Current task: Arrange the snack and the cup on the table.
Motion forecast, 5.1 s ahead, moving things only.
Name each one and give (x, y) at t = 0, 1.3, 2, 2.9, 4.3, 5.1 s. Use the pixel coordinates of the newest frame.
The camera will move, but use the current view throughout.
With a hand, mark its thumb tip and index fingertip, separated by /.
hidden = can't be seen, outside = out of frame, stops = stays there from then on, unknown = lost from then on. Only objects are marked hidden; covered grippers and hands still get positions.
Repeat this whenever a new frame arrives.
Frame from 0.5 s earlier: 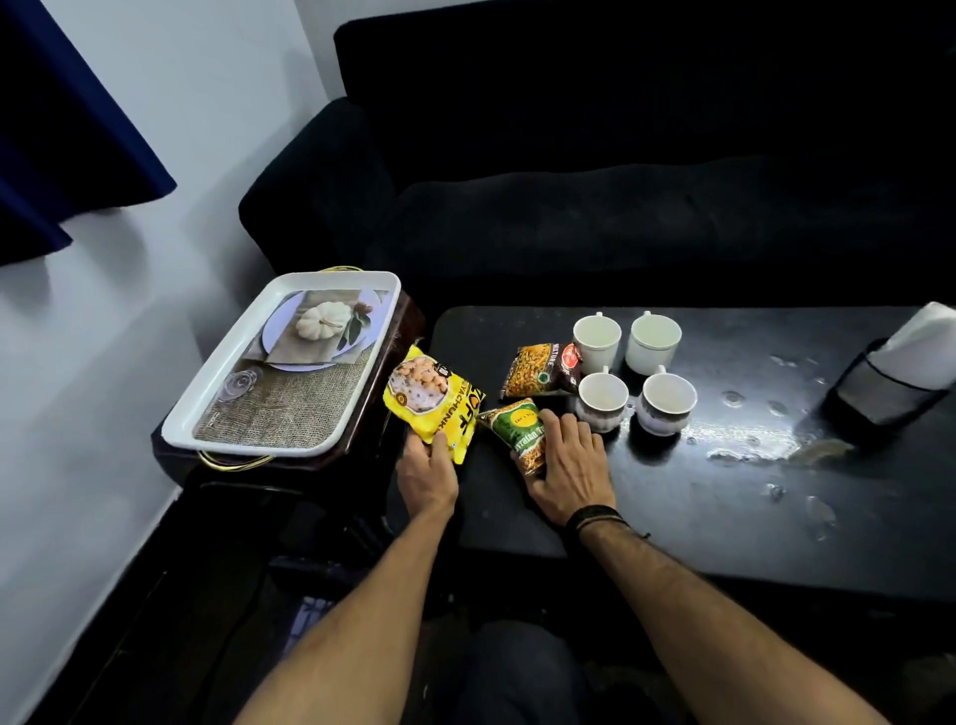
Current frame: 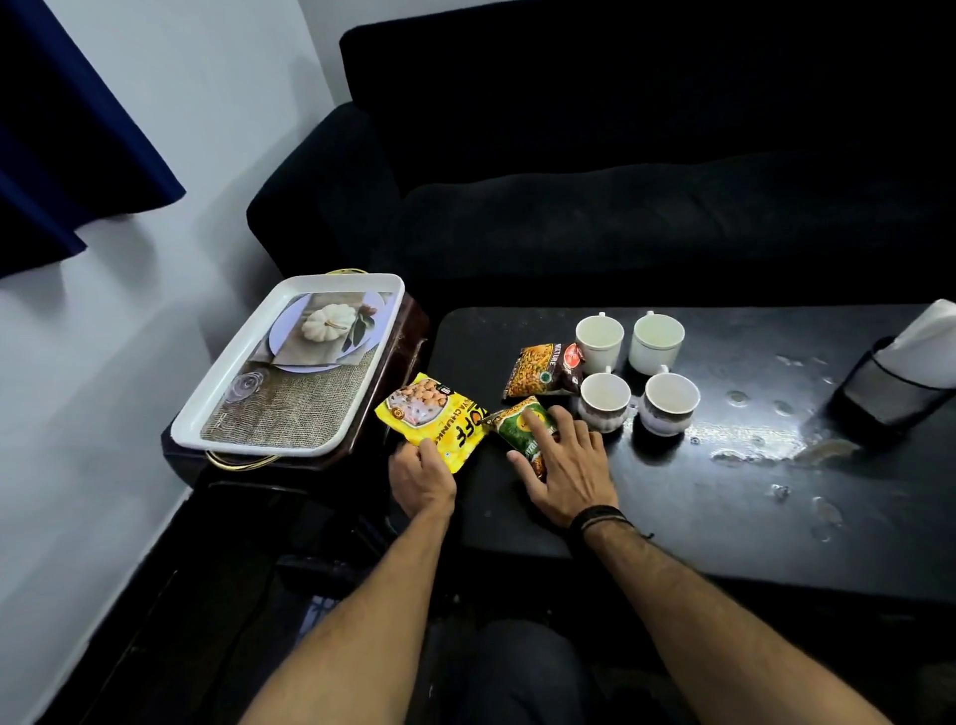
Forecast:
yellow snack packet: (433, 420) (430, 413) (424, 410) (424, 410) (442, 409) (477, 422)
green snack packet: (526, 433) (525, 435) (525, 435) (525, 435) (534, 356) (535, 347)
orange and dark red snack packet: (544, 369) (507, 354) (483, 342) (476, 344) stops
left hand: (423, 440)/(429, 452) (500, 428)/(461, 396) (510, 433)/(464, 399) (501, 431)/(461, 396) (478, 426)/(440, 397) (473, 426)/(454, 399)
right hand: (514, 454)/(531, 413) (500, 360)/(510, 330) (454, 360)/(463, 326) (473, 375)/(464, 342) (506, 373)/(528, 339) (492, 438)/(488, 402)

